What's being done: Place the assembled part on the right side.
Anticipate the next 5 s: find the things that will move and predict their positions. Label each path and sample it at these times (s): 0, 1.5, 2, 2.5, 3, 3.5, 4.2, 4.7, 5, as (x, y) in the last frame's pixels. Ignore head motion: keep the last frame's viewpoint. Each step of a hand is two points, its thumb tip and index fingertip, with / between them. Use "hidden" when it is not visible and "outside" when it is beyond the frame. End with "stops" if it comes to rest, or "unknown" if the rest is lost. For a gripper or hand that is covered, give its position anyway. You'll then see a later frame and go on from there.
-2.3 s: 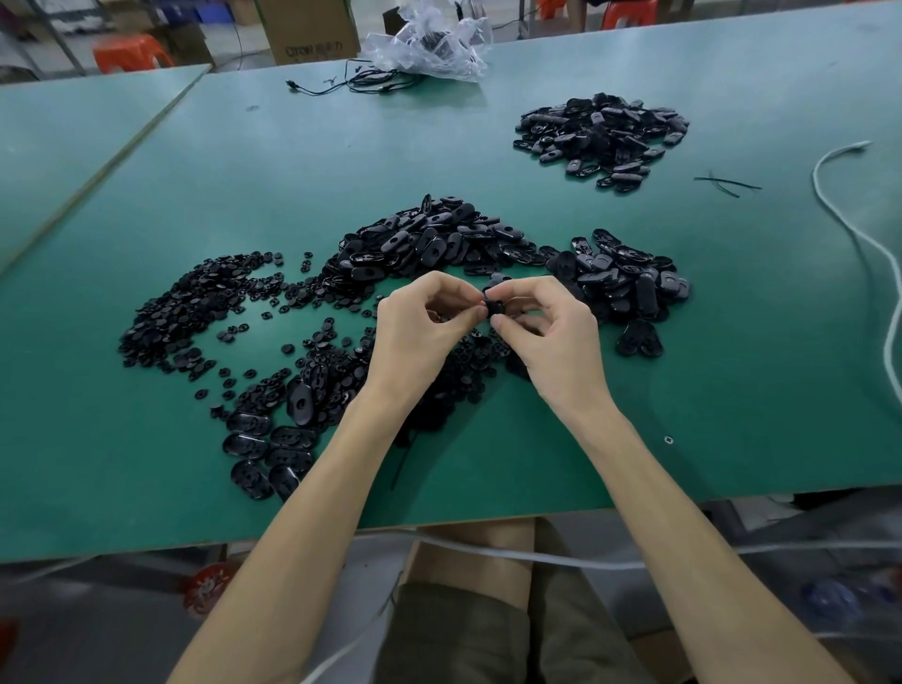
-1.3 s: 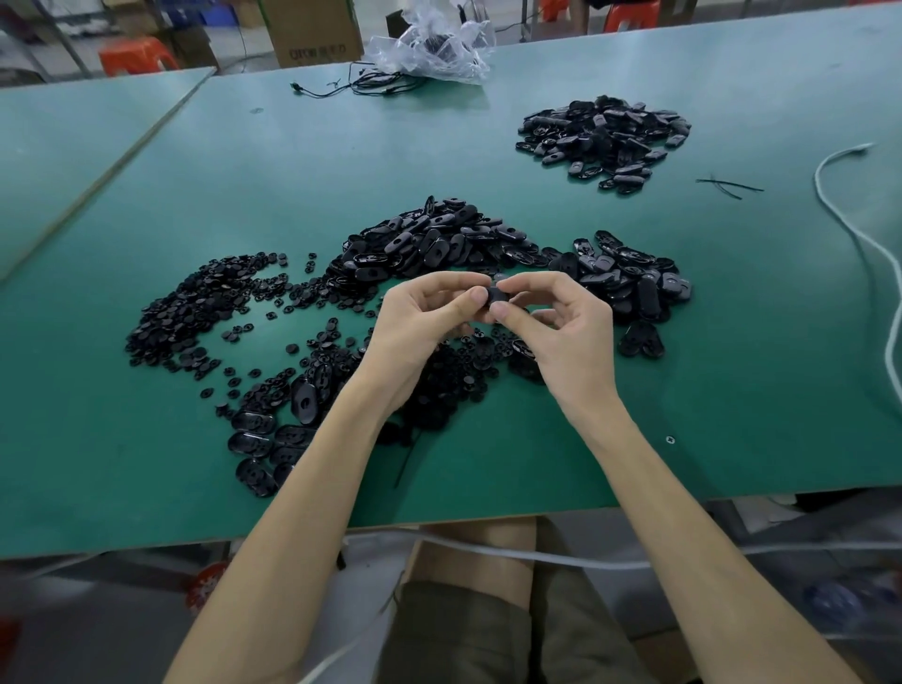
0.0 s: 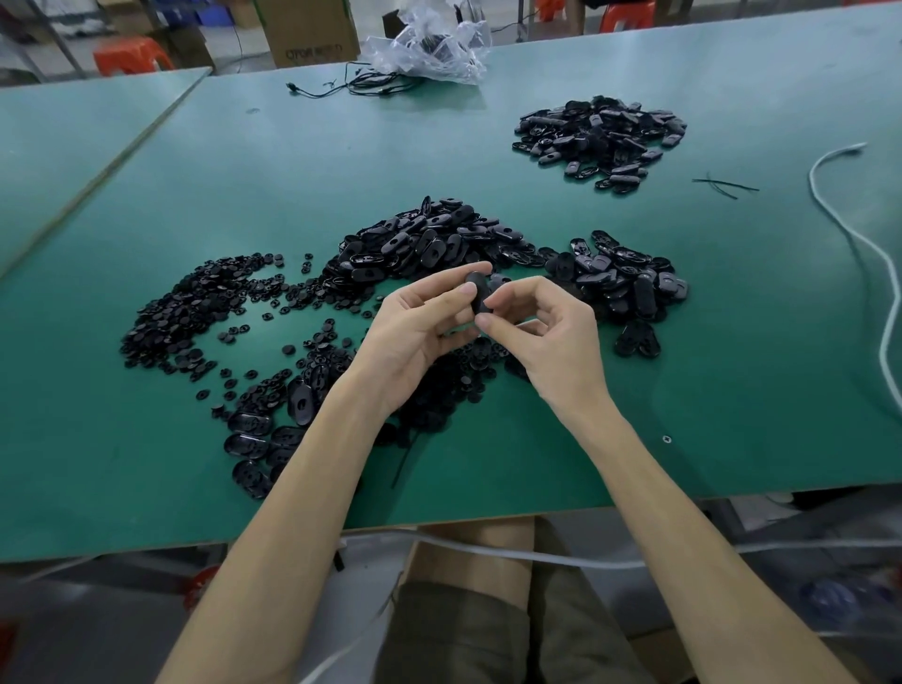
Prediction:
black oval plastic part: (481, 292) (492, 311) (498, 302) (511, 294) (563, 264) stops
black oval plastic part: hidden hidden hidden hidden (507, 316) (506, 326) (509, 311) (503, 300) (501, 299)
left hand: (474, 293)/(486, 273) (488, 317)/(498, 301) (486, 315)/(489, 296) (461, 296)/(473, 276) (449, 310)/(454, 294) (457, 307)/(457, 282) (475, 321)/(474, 324) (478, 305)/(473, 295) (478, 300)/(478, 291)
right hand: (480, 320)/(489, 307) (501, 303)/(502, 298) (507, 303)/(505, 289) (533, 298)/(519, 279) (561, 297)/(583, 251) (513, 323)/(509, 307) (524, 306)/(518, 300) (521, 292)/(520, 288) (520, 292)/(518, 288)

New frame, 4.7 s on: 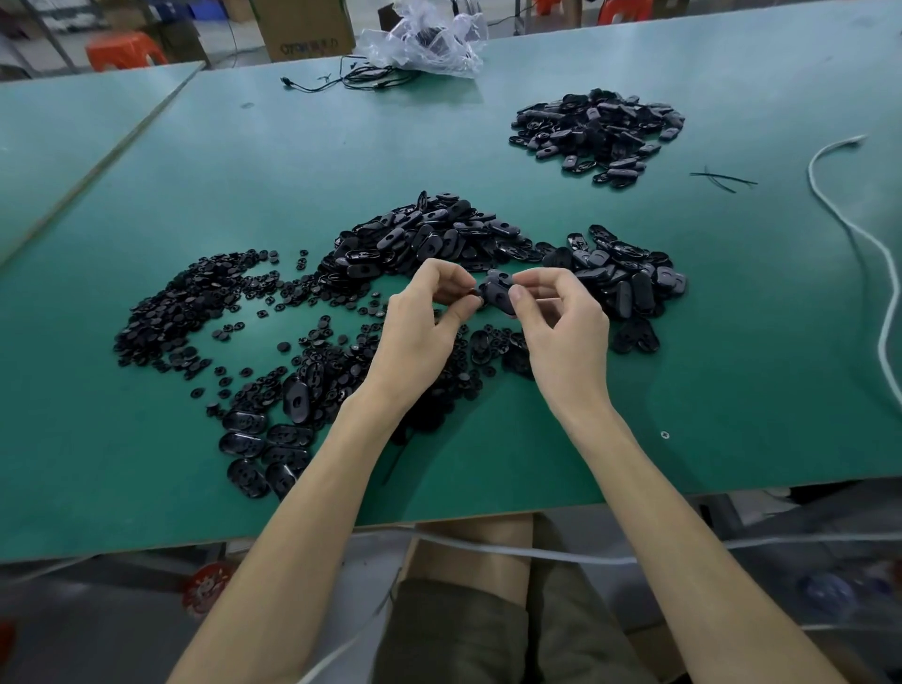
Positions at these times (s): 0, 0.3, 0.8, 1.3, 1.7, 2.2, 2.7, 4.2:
left hand: (474, 301)/(469, 291) (474, 296)/(474, 287) (476, 300)/(482, 290) (478, 300)/(478, 292) (471, 293)/(477, 283) (484, 305)/(484, 300) (484, 307)/(475, 303) (489, 306)/(481, 280)
right hand: (517, 288)/(516, 283) (516, 288)/(514, 284) (516, 289)/(516, 284) (514, 288)/(514, 283) (515, 288)/(515, 283) (505, 293)/(509, 286) (498, 302)/(501, 291) (507, 297)/(502, 278)

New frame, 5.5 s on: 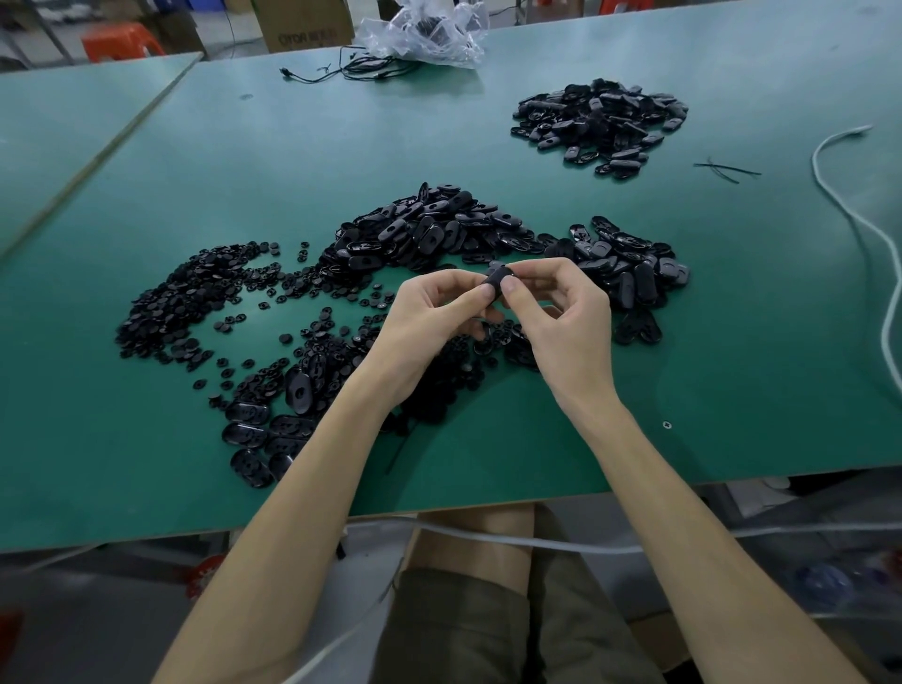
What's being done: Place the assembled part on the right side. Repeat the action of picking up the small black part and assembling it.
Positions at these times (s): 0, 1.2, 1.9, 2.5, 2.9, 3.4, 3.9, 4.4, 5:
black oval plastic part: (498, 279) (492, 287) (487, 291) (488, 292) (551, 250) (561, 252) stops
black oval plastic part: hidden hidden hidden hidden (486, 284) (486, 284) (485, 297) (494, 303) (497, 301)
left hand: (489, 293)/(498, 294) (483, 297)/(491, 300) (479, 298)/(486, 299) (481, 292)/(487, 296) (429, 279)/(444, 267) (459, 298)/(465, 295) (443, 294)/(455, 279) (459, 296)/(456, 292) (473, 306)/(460, 304)
right hand: (508, 281)/(510, 274) (504, 287)/(506, 287) (501, 289)/(502, 284) (506, 293)/(491, 284) (546, 280)/(558, 235) (505, 301)/(504, 270) (481, 319)/(494, 271) (486, 320)/(495, 285) (512, 298)/(508, 284)

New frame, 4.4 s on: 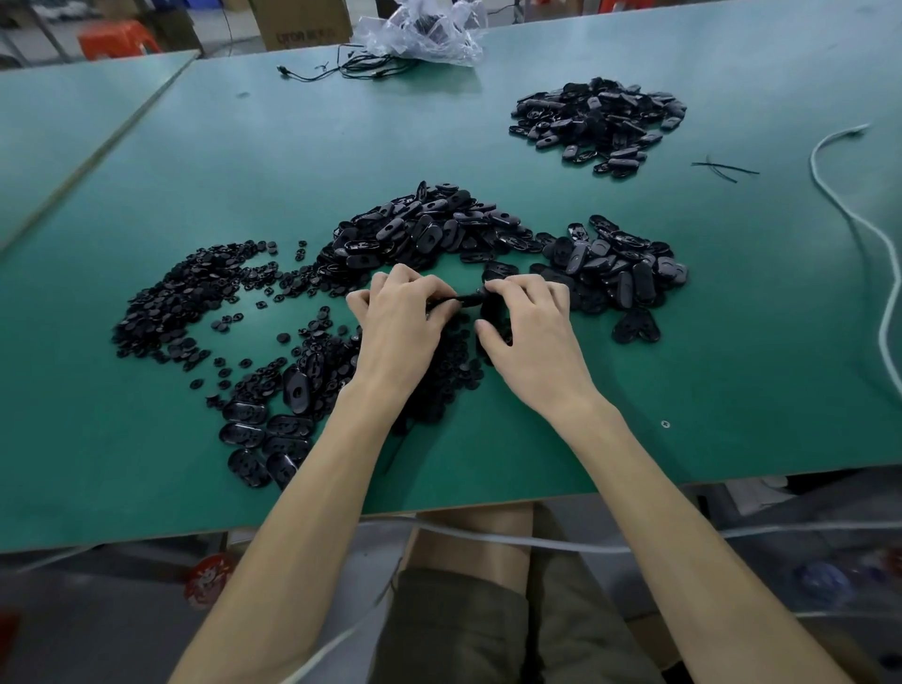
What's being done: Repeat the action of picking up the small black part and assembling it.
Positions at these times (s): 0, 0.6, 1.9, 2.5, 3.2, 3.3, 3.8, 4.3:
left hand: (456, 295)/(454, 291) (470, 305)/(457, 303) (480, 294)/(480, 285) (478, 290)/(476, 285) (487, 293)/(484, 285) (485, 293)/(482, 286) (480, 294)/(478, 274) (487, 302)/(482, 278)
right hand: (483, 319)/(493, 284) (509, 297)/(506, 283) (501, 293)/(498, 276) (498, 290)/(495, 272) (501, 292)/(498, 275) (501, 292)/(499, 275) (499, 294)/(492, 272) (506, 289)/(493, 266)

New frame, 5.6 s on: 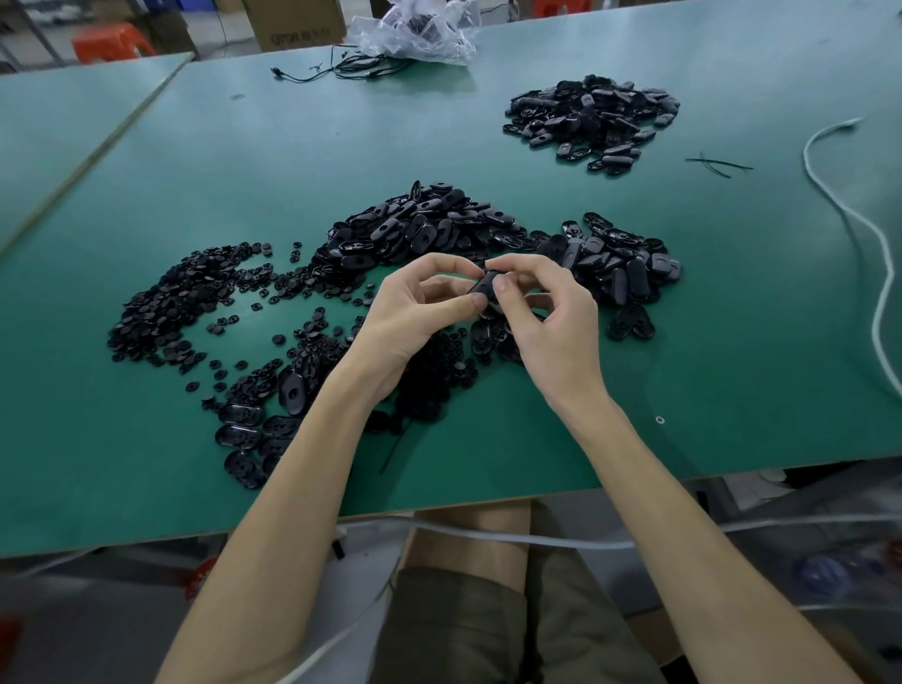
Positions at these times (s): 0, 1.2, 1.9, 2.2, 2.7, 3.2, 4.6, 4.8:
black oval plastic part: (486, 286) (483, 291) (475, 277) (478, 275) (484, 289) (483, 289) (505, 258) (553, 249)
left hand: (482, 304)/(479, 279) (482, 310)/(478, 288) (473, 282)/(470, 268) (471, 276)/(478, 257) (478, 295)/(483, 272) (474, 298)/(484, 276) (457, 282)/(462, 261) (435, 291)/(452, 270)
right hand: (502, 282)/(490, 268) (495, 287)/(483, 273) (478, 292)/(493, 292) (484, 284)/(485, 297) (499, 279)/(499, 279) (494, 288)/(498, 279) (524, 277)/(516, 241) (550, 279)/(585, 228)

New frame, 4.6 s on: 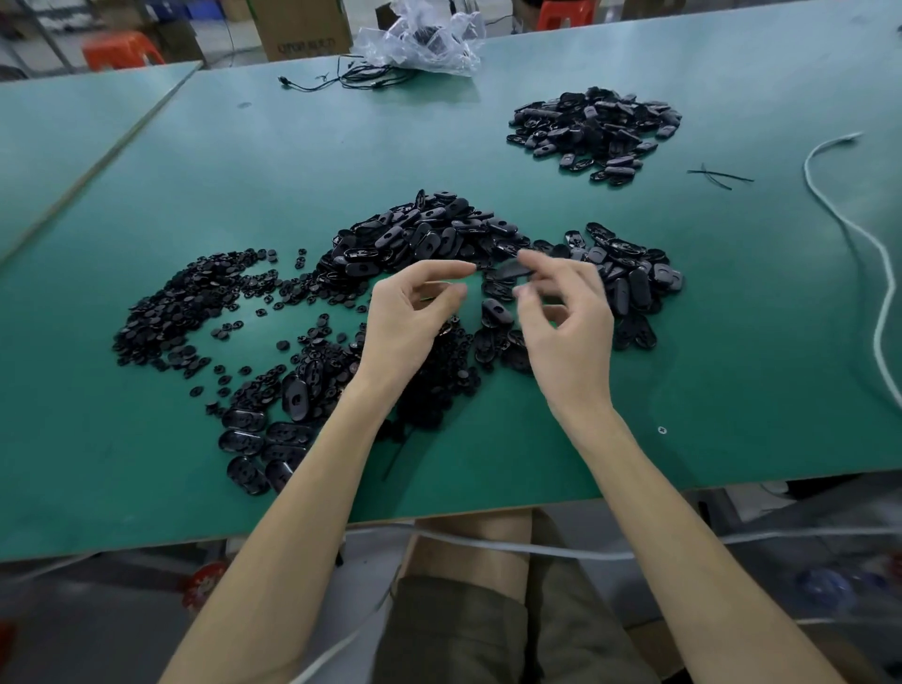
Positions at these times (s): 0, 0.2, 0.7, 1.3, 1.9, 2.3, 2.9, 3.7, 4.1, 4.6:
black oval plastic part: (510, 268) (557, 260) stops
left hand: (461, 292)/(467, 271) (439, 300)/(457, 279) (440, 301)/(445, 295) (461, 297)/(468, 297) (457, 307)/(451, 305) (426, 301)/(438, 299) (464, 310)/(459, 311) (490, 316)/(467, 320) (488, 327)/(471, 326) (466, 297)/(456, 301)
right hand: (529, 288)/(521, 251) (554, 289)/(590, 240) (557, 297)/(581, 251) (510, 304)/(501, 292) (514, 307)/(507, 291) stops

